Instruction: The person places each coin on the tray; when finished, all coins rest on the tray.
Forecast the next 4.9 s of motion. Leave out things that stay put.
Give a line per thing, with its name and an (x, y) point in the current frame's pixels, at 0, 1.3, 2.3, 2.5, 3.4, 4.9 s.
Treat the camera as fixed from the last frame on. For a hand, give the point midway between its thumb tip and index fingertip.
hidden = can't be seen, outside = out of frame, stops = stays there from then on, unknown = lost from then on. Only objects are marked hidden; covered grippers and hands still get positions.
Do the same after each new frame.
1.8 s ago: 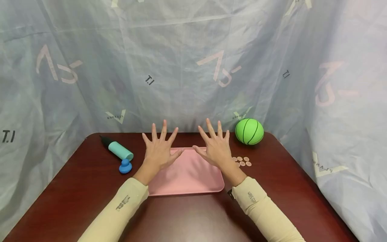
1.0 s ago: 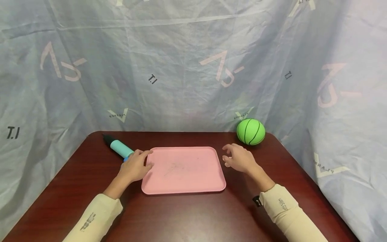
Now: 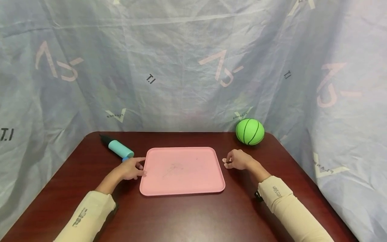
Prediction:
small round coin: (226, 165) (225, 164) (223, 163) (217, 157) (195, 162) (164, 156)
right hand: (228, 166) (228, 165) (225, 162) (219, 157) (198, 162) (167, 158)

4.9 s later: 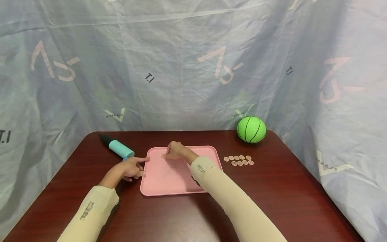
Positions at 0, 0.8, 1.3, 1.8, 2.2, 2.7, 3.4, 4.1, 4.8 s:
small round coin: (226, 159) (226, 159) (226, 159) (226, 159) (226, 159) (226, 159) (226, 159) (223, 156) (202, 156)
right hand: (167, 157) (169, 158) (186, 153) (214, 155) (226, 158) (228, 160) (229, 162) (226, 157) (206, 154)

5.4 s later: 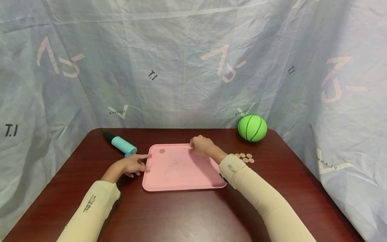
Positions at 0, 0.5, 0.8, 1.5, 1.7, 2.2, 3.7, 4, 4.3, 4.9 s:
small round coin: (190, 151) (183, 150) (179, 150) (170, 150) stops
right hand: (193, 150) (184, 150) (180, 150) (172, 150) (171, 150) (172, 149) (235, 159) stops

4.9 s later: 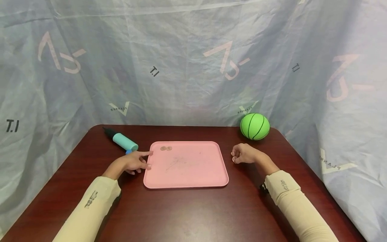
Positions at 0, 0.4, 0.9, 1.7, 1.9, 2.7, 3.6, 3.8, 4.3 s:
small round coin: (235, 159) (234, 160) (231, 159) hidden hidden (186, 149) (180, 148) (180, 148) hidden

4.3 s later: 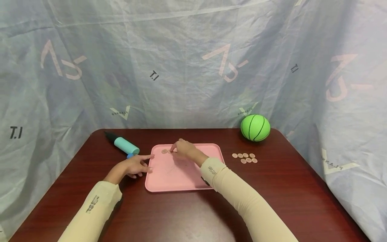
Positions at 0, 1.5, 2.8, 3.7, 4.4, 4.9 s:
small round coin: (235, 155) (235, 155) (233, 153) (224, 150) (202, 154) (196, 151)
right hand: (174, 152) (235, 154) (235, 155) (226, 152) (204, 153) (197, 151)

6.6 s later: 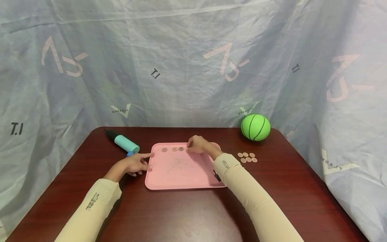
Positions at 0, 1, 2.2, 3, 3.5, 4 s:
right hand: (189, 150) (185, 149) (233, 150) (241, 155) stops

